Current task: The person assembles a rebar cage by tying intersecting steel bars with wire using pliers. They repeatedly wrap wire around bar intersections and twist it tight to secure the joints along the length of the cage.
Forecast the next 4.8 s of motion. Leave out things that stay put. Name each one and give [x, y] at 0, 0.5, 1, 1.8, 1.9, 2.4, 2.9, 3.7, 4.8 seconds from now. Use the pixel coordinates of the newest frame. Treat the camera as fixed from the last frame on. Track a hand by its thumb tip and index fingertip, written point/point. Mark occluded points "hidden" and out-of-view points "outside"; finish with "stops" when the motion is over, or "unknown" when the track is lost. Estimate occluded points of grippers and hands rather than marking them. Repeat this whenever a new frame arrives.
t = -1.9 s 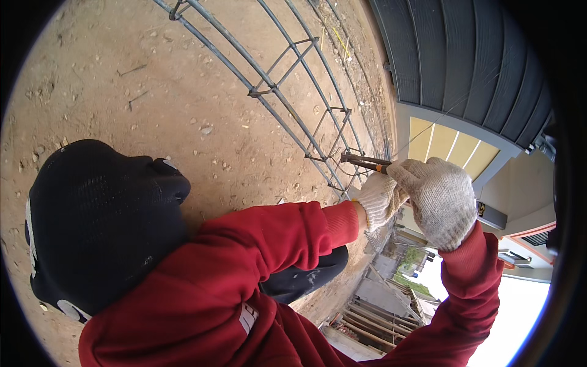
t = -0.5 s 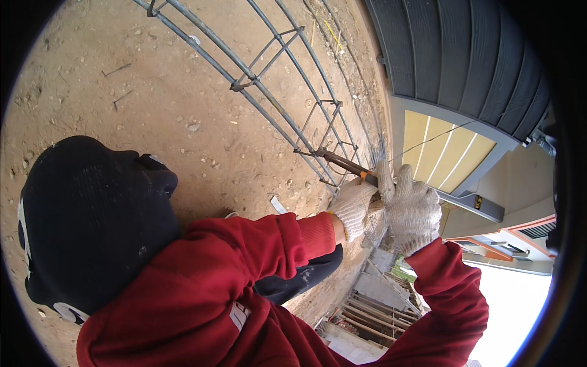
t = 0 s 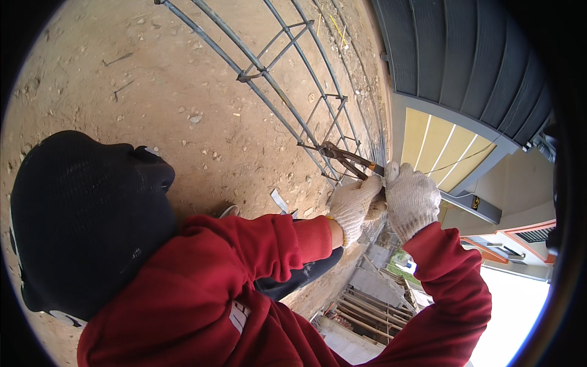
pliers with black and orange handles: [363, 168] [367, 178] [362, 180] [360, 170] [359, 176] [359, 182] [364, 178] [352, 189] [318, 202]
length of thin tie wire: [442, 167] [374, 226] [371, 233] [365, 246] [369, 245] [405, 235] [428, 220] [385, 278] [315, 238]
left hand: [374, 180]/[377, 189] [364, 173]/[358, 161] [367, 180]/[373, 160] [370, 169]/[378, 166] [376, 181]/[380, 177] [361, 157]/[371, 148] [363, 158]/[368, 155] [351, 169]/[357, 169] [318, 191]/[316, 191]
right hand: [394, 190]/[396, 174] [386, 214]/[376, 196] [392, 193]/[383, 171] [386, 203]/[389, 192] [381, 219]/[384, 218] [383, 204]/[385, 189] [383, 198]/[384, 176] [358, 227]/[354, 231] [319, 226]/[317, 226]

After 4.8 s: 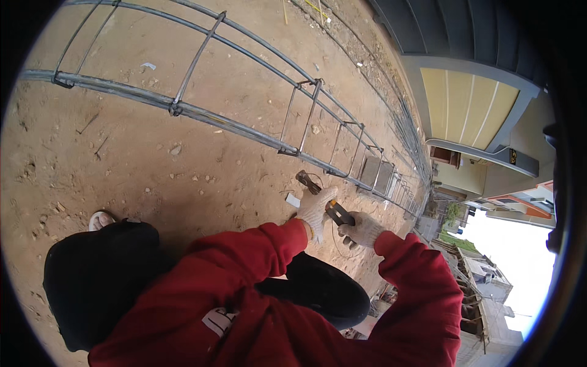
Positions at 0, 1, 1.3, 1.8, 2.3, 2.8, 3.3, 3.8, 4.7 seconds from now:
pliers with black and orange handles: [328, 203] [304, 182] [318, 197] stops
length of thin tie wire: [335, 240] [301, 199] [317, 200] [321, 200] [310, 197] [337, 156] [335, 154] [335, 154] [327, 171]
left hand: [330, 189]/[329, 188] [304, 213]/[299, 212] [317, 211]/[309, 211] [315, 208]/[308, 203] [301, 207]/[300, 203] [311, 168]/[308, 164] [323, 167]/[318, 168] [328, 171]/[316, 172] [324, 170]/[320, 168]
right hand: [338, 227]/[337, 226] [309, 183]/[300, 172] [324, 201]/[318, 191] [331, 201]/[332, 197] [331, 201]/[329, 194] [363, 158]/[367, 153] [346, 148]/[348, 142] [351, 145]/[347, 140] [332, 197]/[332, 186]

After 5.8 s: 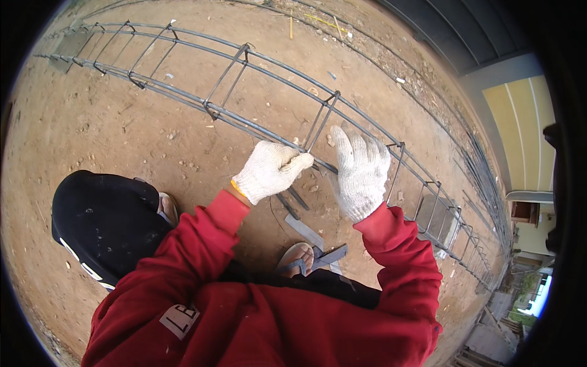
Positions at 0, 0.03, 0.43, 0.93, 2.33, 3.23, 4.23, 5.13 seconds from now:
length of thin tie wire: [273, 213] [273, 213] [274, 216] [282, 218] [325, 165] [321, 173] [396, 212] [402, 296]
left hand: [309, 160]/[300, 166] [309, 160]/[300, 167] [311, 161]/[303, 164] [318, 158]/[307, 164] [317, 167]/[310, 160] [306, 168]/[304, 179] [317, 169]/[339, 169] [299, 155]/[310, 165]
right hand: [333, 171]/[334, 130] [331, 171]/[334, 128] [321, 209]/[338, 145] [323, 166]/[324, 156] [326, 153]/[324, 147] [313, 185]/[316, 174] [347, 165]/[347, 167] [352, 186]/[354, 177]

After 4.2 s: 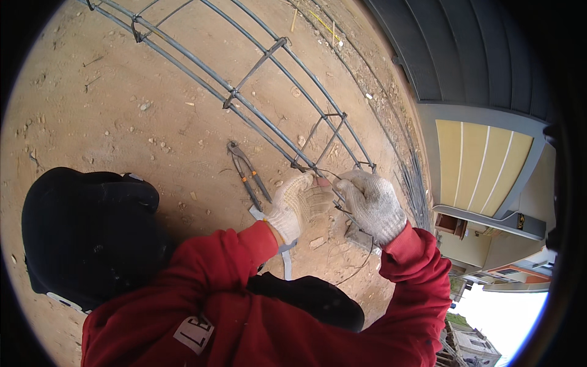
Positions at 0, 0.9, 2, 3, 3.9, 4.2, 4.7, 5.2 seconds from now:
pliers with black and orange handles: [249, 176] [249, 176] [245, 175] [429, 230] [343, 213] [342, 204] [353, 194] [345, 196]
length of thin tie wire: [353, 218] [355, 287] [275, 226] [360, 290] [371, 200] hidden hidden hidden
left hand: [300, 175]/[319, 179] [293, 163]/[301, 174] [338, 123]/[314, 128] [332, 193]/[340, 198] [335, 205]/[348, 203] [335, 198]/[344, 199] [349, 184]/[358, 193] [346, 195]/[357, 196]
right hand: [343, 186]/[339, 186] [332, 197]/[334, 189] [241, 195]/[254, 179] [438, 256]/[436, 233] [371, 238]/[371, 236] [376, 216]/[377, 219] [385, 214]/[379, 185] [372, 262]/[386, 167]

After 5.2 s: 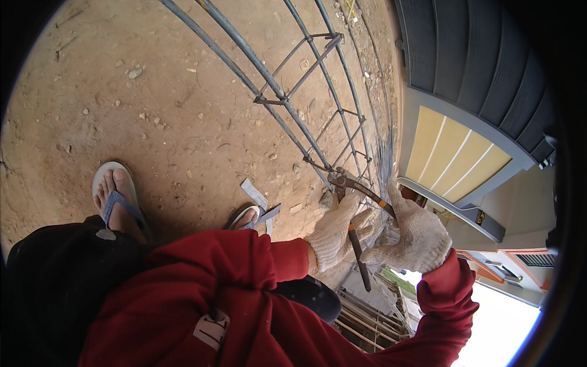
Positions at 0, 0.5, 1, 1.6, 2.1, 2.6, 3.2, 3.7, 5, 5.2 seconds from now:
pliers with black and orange handles: [361, 209] [364, 208] [363, 212] [331, 224] [357, 229] [344, 225] [342, 225] [344, 226] [355, 223] [342, 223]
length of thin tie wire: hidden hidden hidden hidden hidden [368, 211] [367, 231] hidden [393, 229] [381, 231]
left hand: [352, 194]/[358, 193] [355, 192]/[364, 195] [353, 194]/[360, 197] [306, 184]/[319, 184] [363, 209]/[351, 202] [357, 206]/[360, 190] [350, 203]/[359, 205] [360, 201]/[351, 222] [364, 200]/[368, 199] [354, 196]/[356, 205]
right hand: [370, 261]/[394, 182] [368, 260]/[390, 185] [380, 254]/[384, 200] [324, 265]/[353, 227] [360, 268]/[348, 239] [338, 264]/[356, 227] [339, 260]/[347, 236] [339, 260]/[352, 244] [340, 276]/[374, 239] [336, 260]/[348, 245]

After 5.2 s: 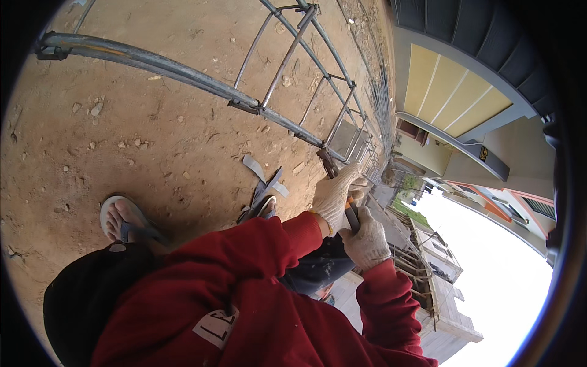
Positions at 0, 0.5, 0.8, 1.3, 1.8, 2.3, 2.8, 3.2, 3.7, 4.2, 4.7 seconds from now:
pliers with black and orange handles: [345, 199] [345, 201] [337, 189] [334, 189] [318, 192] [287, 165] [257, 153] [243, 142] [235, 147] stops
length of thin tie wire: [385, 187] [385, 196] [343, 239] [321, 253] [344, 247] [300, 227] [284, 201] [277, 176] [288, 181] [335, 151] [336, 142]
left hand: [354, 166]/[357, 173] [354, 172]/[354, 174] [341, 172]/[346, 166] [339, 162]/[341, 173] [323, 173]/[313, 173] [288, 160]/[290, 154] [256, 164]/[260, 153] [240, 150]/[231, 141] [291, 168]/[291, 166] [315, 150]/[313, 152] [319, 150]/[315, 147]
right hand: [344, 228]/[354, 213] [339, 239]/[347, 223] [345, 218]/[334, 219] [340, 225]/[362, 201] [326, 218]/[323, 226] [300, 192]/[302, 177] [284, 164]/[278, 166] [283, 160]/[279, 160] [289, 188]/[282, 190] [353, 158]/[357, 151] [350, 140]/[347, 133]

